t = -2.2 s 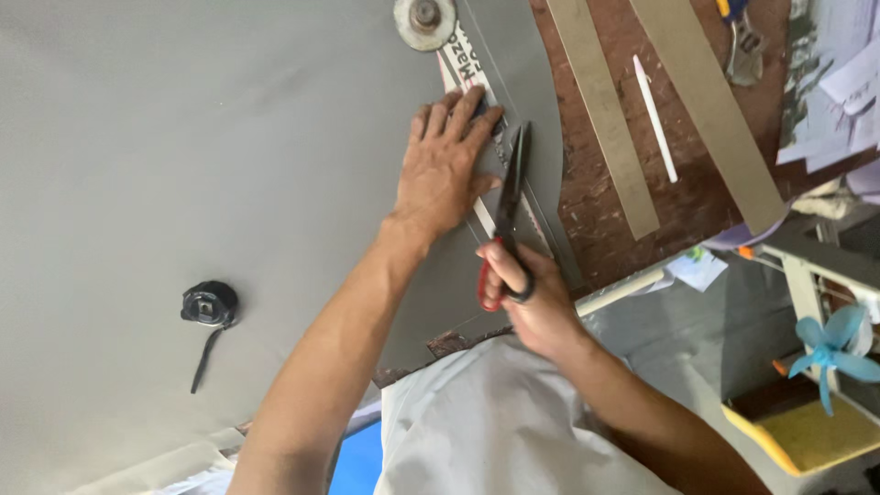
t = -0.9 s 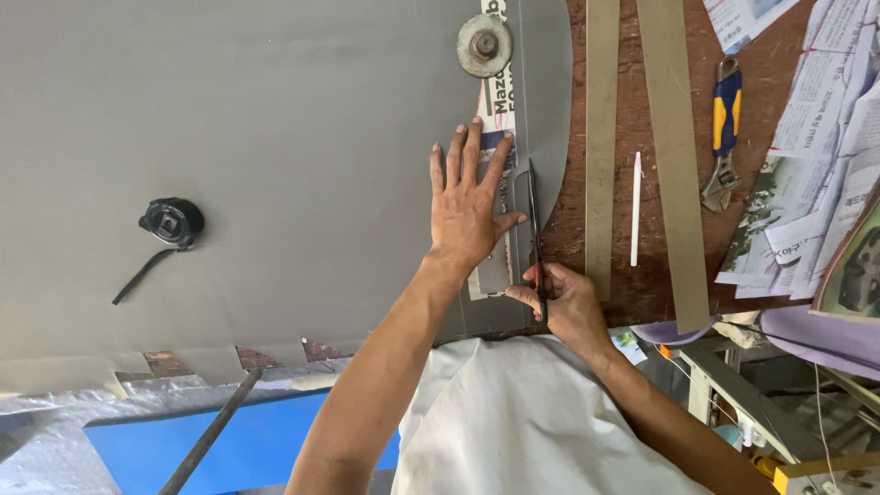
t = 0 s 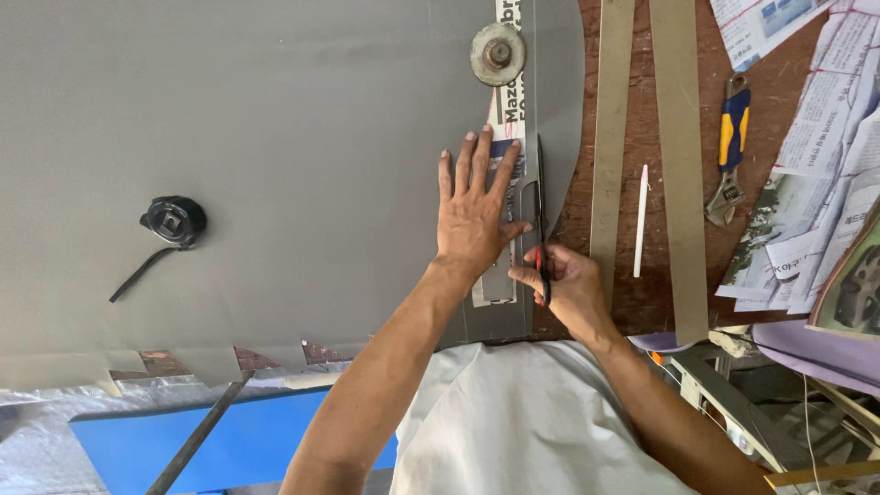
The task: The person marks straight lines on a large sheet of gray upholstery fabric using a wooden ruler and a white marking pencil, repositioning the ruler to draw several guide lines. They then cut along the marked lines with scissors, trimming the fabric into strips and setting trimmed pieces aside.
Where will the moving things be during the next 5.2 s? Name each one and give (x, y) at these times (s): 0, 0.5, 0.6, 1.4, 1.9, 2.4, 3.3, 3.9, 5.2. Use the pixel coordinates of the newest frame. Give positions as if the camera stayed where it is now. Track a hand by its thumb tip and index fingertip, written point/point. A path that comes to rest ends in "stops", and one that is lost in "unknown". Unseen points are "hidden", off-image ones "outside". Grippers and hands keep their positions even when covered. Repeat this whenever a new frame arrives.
red and black scissors: (542, 227) (543, 205) (542, 192) (545, 163) (547, 144) (544, 123) (542, 76) (543, 44) outside
left hand: (528, 235)/(516, 142) (526, 235)/(519, 147) (523, 238)/(518, 149) (528, 232)/(520, 151) (531, 236)/(542, 160) (529, 234)/(535, 168) (531, 234)/(547, 172) stops
right hand: (513, 273)/(525, 264) (516, 251)/(526, 242) (517, 238)/(527, 233) (516, 212)/(529, 205) (519, 195)/(532, 189) (515, 176)/(529, 172) (513, 132)/(527, 129) (514, 100)/(528, 99) (511, 42)/(528, 45)

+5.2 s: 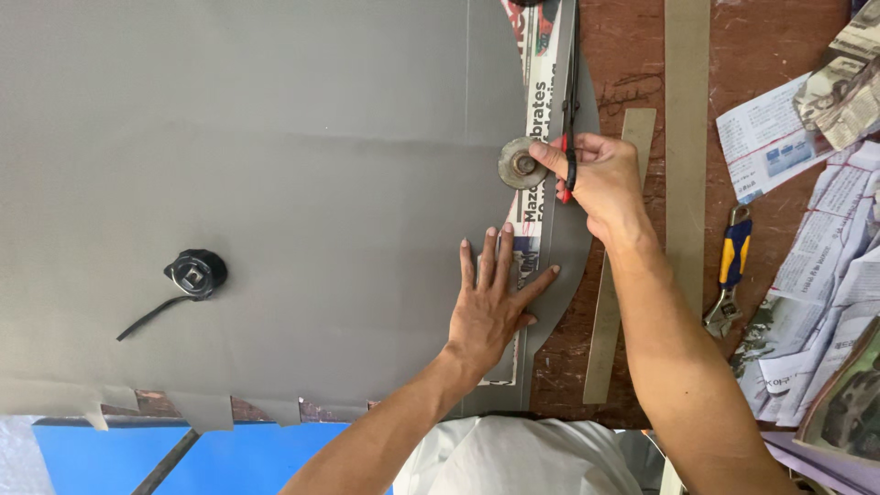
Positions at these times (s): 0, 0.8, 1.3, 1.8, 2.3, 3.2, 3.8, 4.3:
red and black scissors: (569, 106) (578, 59) (579, 50) (580, 39) (590, 76) (600, 161) (496, 480) (469, 452)
left hand: (535, 320)/(559, 264) (537, 322)/(561, 266) (538, 321)/(561, 265) (537, 320)/(561, 265) (537, 316)/(560, 260) (548, 314)/(556, 237) (431, 381)/(434, 364) (427, 403)/(433, 361)
right hand: (535, 147)/(549, 148) (541, 99)/(558, 103) (546, 86)/(561, 91) (547, 72)/(562, 82) (543, 128)/(575, 122) (566, 219)/(602, 178) outside outside/(454, 477)

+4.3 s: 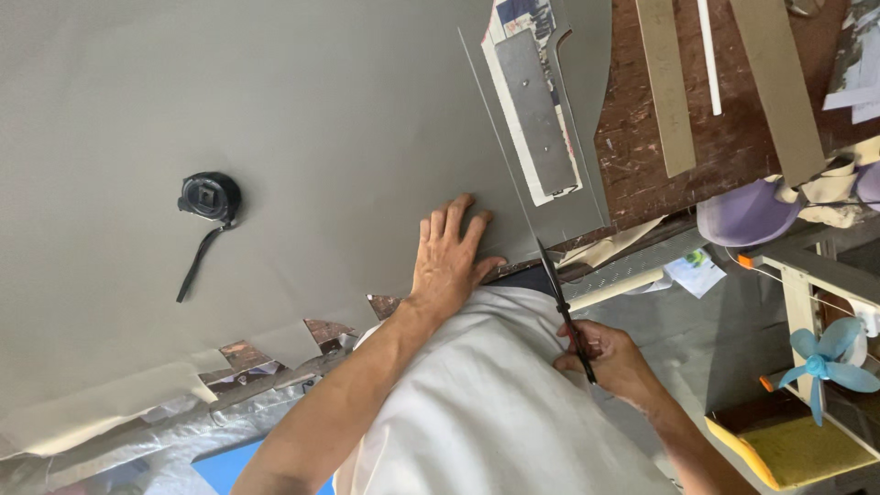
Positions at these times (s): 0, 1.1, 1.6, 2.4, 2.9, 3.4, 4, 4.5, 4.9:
red and black scissors: (564, 309) (561, 298) (552, 277) (542, 248) (532, 228) (528, 206) (519, 180) (509, 154) (509, 151)
large gray upholstery fabric sheet: (261, 168) (261, 168) (261, 168) (261, 168) (261, 168) (261, 168) (261, 168) (261, 168) (180, 96)
left hand: (500, 262)/(488, 213) (501, 266)/(489, 214) (502, 266)/(488, 214) (502, 268)/(489, 215) (501, 268)/(487, 215) (501, 270)/(488, 217) (503, 272)/(488, 218) (501, 272)/(486, 219) (478, 241)/(481, 218)
right hand: (557, 365)/(558, 339) (545, 349)/(555, 329) (537, 331)/(548, 313) (527, 299)/(538, 284) (520, 282)/(525, 262) (516, 261)/(523, 247) (508, 237)/(519, 224) (496, 212)/(509, 200) (499, 212)/(516, 199)

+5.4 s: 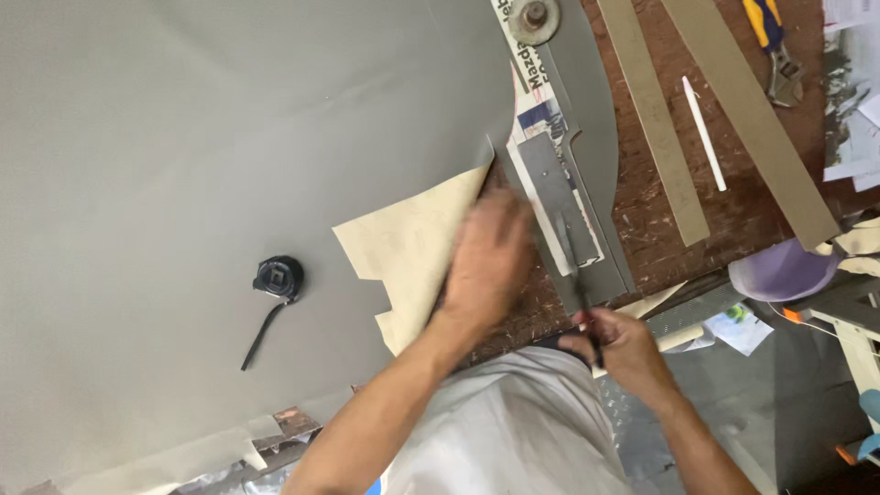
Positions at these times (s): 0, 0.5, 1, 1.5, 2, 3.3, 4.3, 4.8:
red and black scissors: (579, 292) (547, 358) (487, 241) (520, 227) (525, 218) (471, 232) (463, 224) (465, 223)
large gray upholstery fabric sheet: (254, 203) (248, 171) (248, 171) (227, 168) (180, 212) (198, 141) (218, 135) (223, 135)
left hand: (522, 243)/(526, 204) (574, 286)/(603, 215) (582, 226)/(569, 172) (441, 215)/(416, 187) (380, 274)/(362, 259) (472, 151)/(474, 127) stops
right hand: (565, 344)/(572, 324) (524, 378)/(536, 363) (467, 296)/(473, 282) (503, 257)/(505, 252) (489, 216)/(498, 216) (439, 262)/(444, 261) (423, 250)/(432, 254) (425, 250)/(433, 257)

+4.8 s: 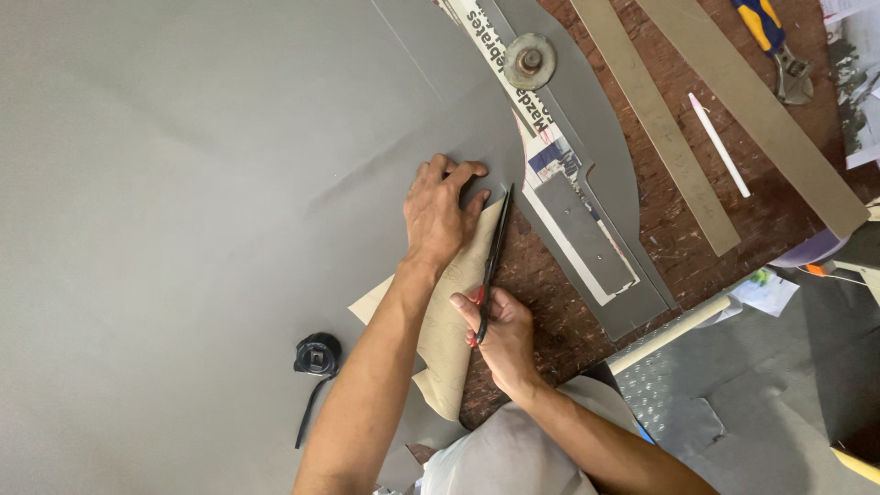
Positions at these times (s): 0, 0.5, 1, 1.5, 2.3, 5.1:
red and black scissors: (491, 265) (496, 258) (508, 252) (523, 245) (533, 229) hidden
large gray upholstery fabric sheet: (241, 227) (238, 231) (246, 241) (263, 252) (271, 261) (282, 244)
left hand: (484, 199)/(482, 173) (484, 199)/(481, 173) (485, 197)/(481, 175) (484, 189)/(480, 177) (486, 191)/(477, 178) (504, 125)/(469, 99)
right hand: (456, 300)/(465, 304) (462, 297)/(469, 298) (477, 294)/(490, 295) (499, 296)/(512, 291) (516, 282)/(526, 275) (548, 208)/(554, 205)

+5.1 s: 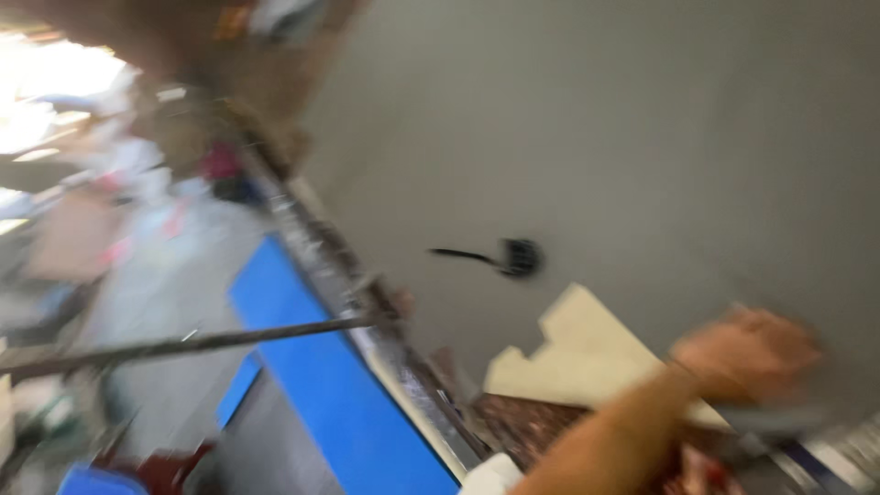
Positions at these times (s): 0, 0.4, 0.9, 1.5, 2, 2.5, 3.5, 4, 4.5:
red and black scissors: hidden (703, 456) (713, 458) (719, 461) (731, 460) (745, 460) (778, 449) (800, 445) (817, 440)
large gray upholstery fabric sheet: (591, 193) (582, 203) (590, 215) (597, 227) (596, 233) stops
left hand: (805, 404)/(822, 358) (765, 377)/(776, 344) (765, 377)/(777, 344) (764, 375)/(777, 344) stops
right hand: (696, 455)/(699, 461) (643, 452)/(650, 461) (648, 456)/(658, 461) (654, 455)/(665, 466) (664, 461)/(676, 468) (675, 460)/(688, 466) (706, 455)/(718, 461) (726, 452)/(737, 461) (743, 453)/(756, 460)

